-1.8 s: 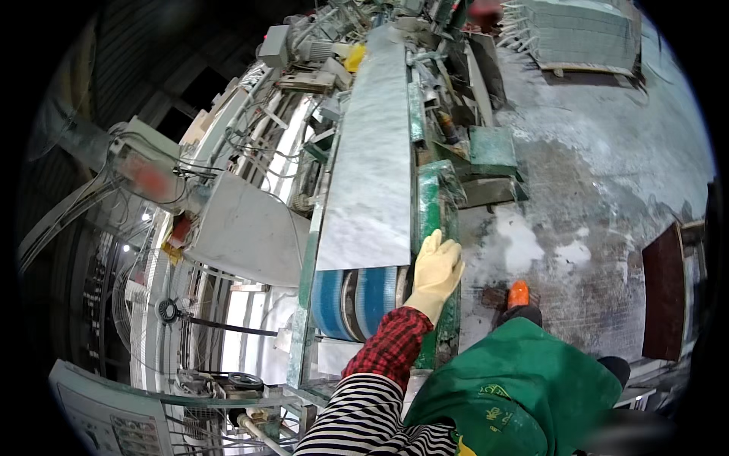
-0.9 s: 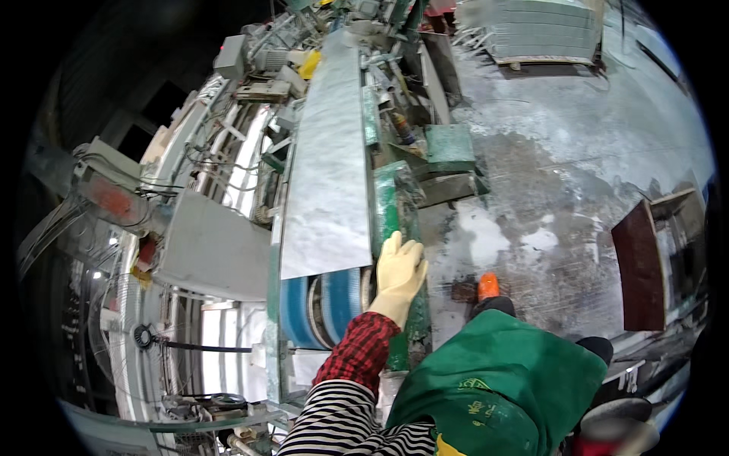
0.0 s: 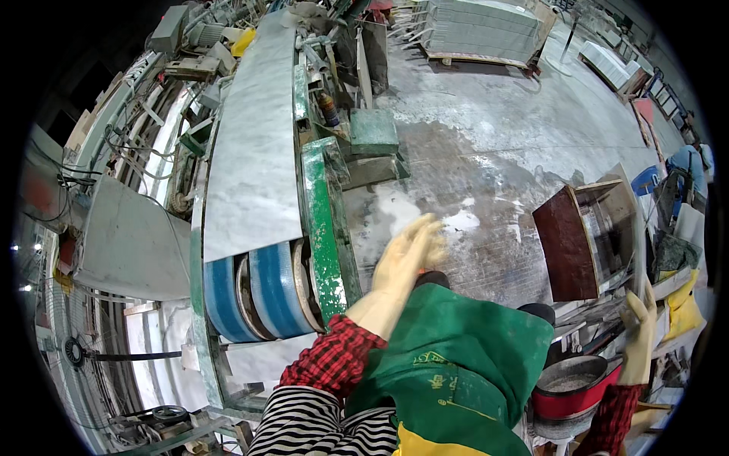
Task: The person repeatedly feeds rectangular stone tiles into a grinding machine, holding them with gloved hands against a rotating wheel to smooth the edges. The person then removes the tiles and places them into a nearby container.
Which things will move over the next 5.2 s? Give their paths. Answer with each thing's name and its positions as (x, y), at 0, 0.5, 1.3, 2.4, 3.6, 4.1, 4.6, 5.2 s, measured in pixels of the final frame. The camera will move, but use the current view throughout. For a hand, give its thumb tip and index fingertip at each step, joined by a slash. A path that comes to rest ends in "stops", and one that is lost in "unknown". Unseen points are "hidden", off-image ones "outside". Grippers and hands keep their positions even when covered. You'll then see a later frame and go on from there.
rectangular white marble tile: (640, 269) (302, 252) (250, 265) (249, 261) hidden hidden hidden hidden
rectangular white marble tile: hidden hidden hidden (649, 333) (638, 348) (638, 350) (635, 351) (630, 357)
left hand: (425, 231)/(426, 218) (298, 271)/(298, 249) (239, 279)/(245, 274) (255, 267)/(249, 258) (335, 218)/(331, 200) (343, 219)/(340, 205) (349, 218)/(348, 207) (344, 220)/(342, 210)
right hand: (633, 300)/(638, 278) (400, 293)/(368, 260) (597, 278)/(603, 263) (624, 332)/(634, 325) (618, 347)/(628, 346) (616, 349)/(627, 348) (610, 353)/(624, 351) (606, 357)/(621, 355)

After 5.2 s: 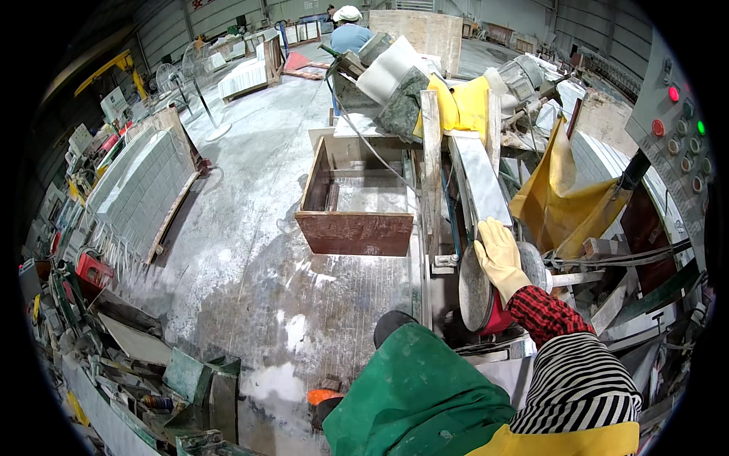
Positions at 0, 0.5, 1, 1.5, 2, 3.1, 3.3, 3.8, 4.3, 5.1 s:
rectangular white marble tile: (492, 212) (494, 218) (496, 225) (487, 225) (502, 191) (493, 164) (336, 235) outside outside outside
left hand: outside outside outside outside outside (260, 434)/(255, 423) (275, 413)/(270, 390) outside outside outside
right hand: (479, 244)/(484, 223) (480, 251)/(484, 232) (481, 259)/(485, 242) (479, 264)/(481, 249) (501, 226)/(507, 202) (488, 190)/(483, 170) (386, 266)/(361, 227) outside (417, 220)/(408, 208) (496, 219)/(494, 202)

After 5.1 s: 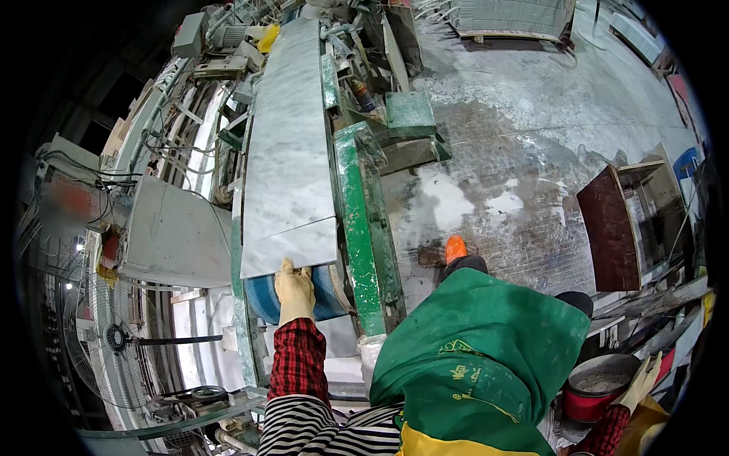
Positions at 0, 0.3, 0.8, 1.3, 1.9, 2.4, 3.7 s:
rectangular white marble tile: (289, 249) (288, 249) (284, 246) (290, 242) (287, 234) stops
left hand: (285, 258)/(287, 260) (284, 257)/(288, 256) (277, 254)/(285, 253) (289, 257)/(292, 277) (383, 219)/(377, 194) (377, 213)/(370, 189) (376, 213)/(367, 189)
right hand: (650, 358)/(662, 352) (648, 362)/(661, 355) (641, 366)/(654, 359) (639, 369)/(650, 363) (661, 363)/(669, 362) (663, 363)/(668, 357) (657, 361)/(665, 358)

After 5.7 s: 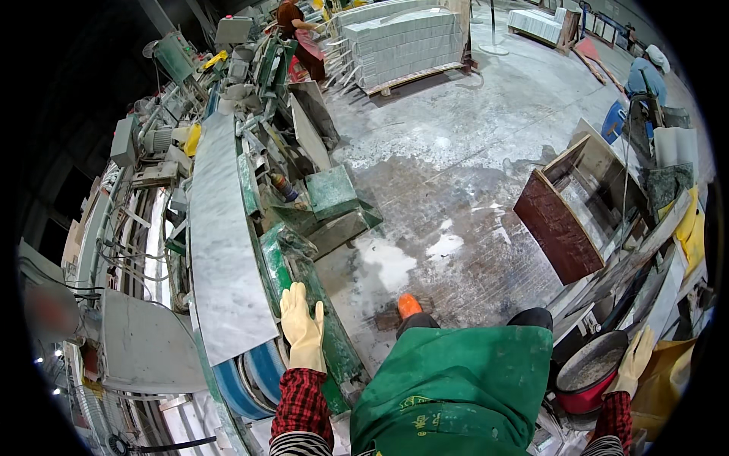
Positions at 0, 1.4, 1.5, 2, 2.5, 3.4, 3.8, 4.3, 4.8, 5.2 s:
rectangular white marble tile: (658, 313) (652, 323) (651, 325) (653, 323) (668, 280) (258, 354) (247, 360) (246, 353) stops
left hand: (316, 306)/(301, 286) (317, 306)/(301, 287) (317, 306)/(301, 287) (317, 306)/(301, 288) (315, 305)/(301, 291) (263, 358)/(270, 346) (246, 370)/(248, 367) (240, 361)/(248, 358) (237, 359)/(248, 358) (241, 356)/(252, 375)
right hand: (640, 335)/(648, 326) (631, 349)/(642, 339) (630, 350)/(641, 340) (632, 338)/(650, 336) (670, 314)/(665, 308) (347, 361)/(322, 333) (527, 251)/(527, 232) (601, 277)/(599, 270) (609, 288)/(608, 280) (609, 284)/(608, 278)

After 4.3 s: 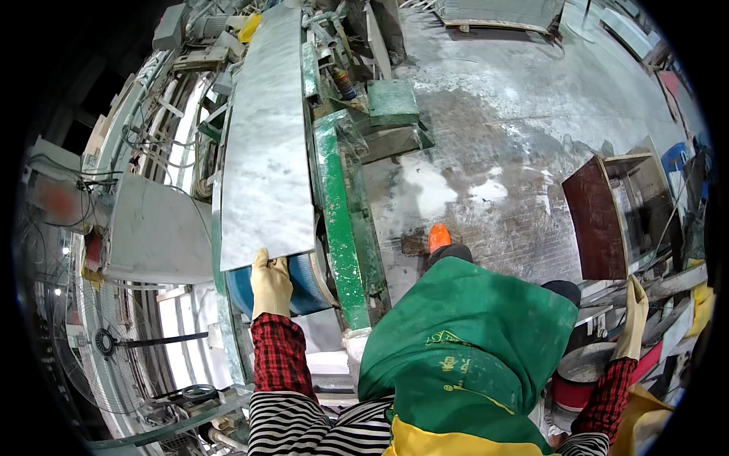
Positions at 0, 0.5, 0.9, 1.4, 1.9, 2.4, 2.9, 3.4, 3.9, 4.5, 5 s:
rectangular white marble tile: (268, 242) (266, 238) (268, 239) (272, 226) stops
rectangular white marble tile: hidden hidden hidden (669, 335) (664, 343) (667, 342) (663, 345) (660, 346) (658, 348) stops
left hand: (258, 249)/(267, 248) (256, 247)/(267, 248) (260, 244)/(268, 267) (336, 217)/(333, 204) (360, 210)/(354, 186) (357, 208)/(357, 191) stops
right hand: (632, 283)/(631, 277) (635, 298)/(635, 291) (635, 295)/(635, 289) (651, 342)/(660, 344) (654, 343)/(656, 344) (652, 345)/(661, 343) (648, 348)/(657, 345) (645, 350)/(654, 347) (642, 353)/(652, 349) (639, 356)/(649, 352) (636, 360)/(647, 356)

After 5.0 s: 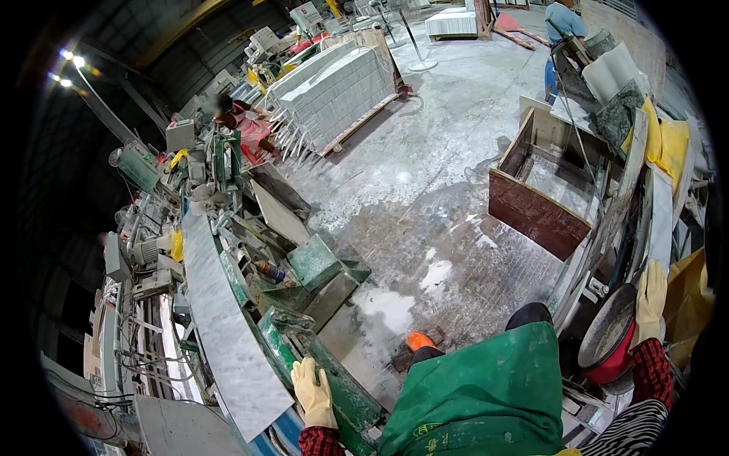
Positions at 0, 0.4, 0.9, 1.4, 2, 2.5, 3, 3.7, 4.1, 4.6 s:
rectangular white marble tile: (658, 250) (659, 254) (656, 260) (656, 267) (658, 260) (659, 206) (496, 233) (267, 429) (275, 425) (271, 419)
left hand: (319, 373)/(311, 360) (319, 373)/(311, 360) (318, 375)/(311, 361) (315, 370)/(308, 360) (321, 373)/(313, 362) (324, 373)/(316, 365) (358, 336)/(368, 319) (266, 444)/(270, 436) (275, 436)/(279, 432) (271, 430)/(279, 427)
right hand: (647, 277)/(654, 261) (646, 283)/(653, 266) (645, 289)/(652, 273) (644, 296)/(651, 279) (640, 289)/(661, 267) (677, 247)/(669, 235) (511, 278)/(503, 233) (475, 273)/(457, 246) (637, 240)/(641, 221) (641, 263)/(646, 244)

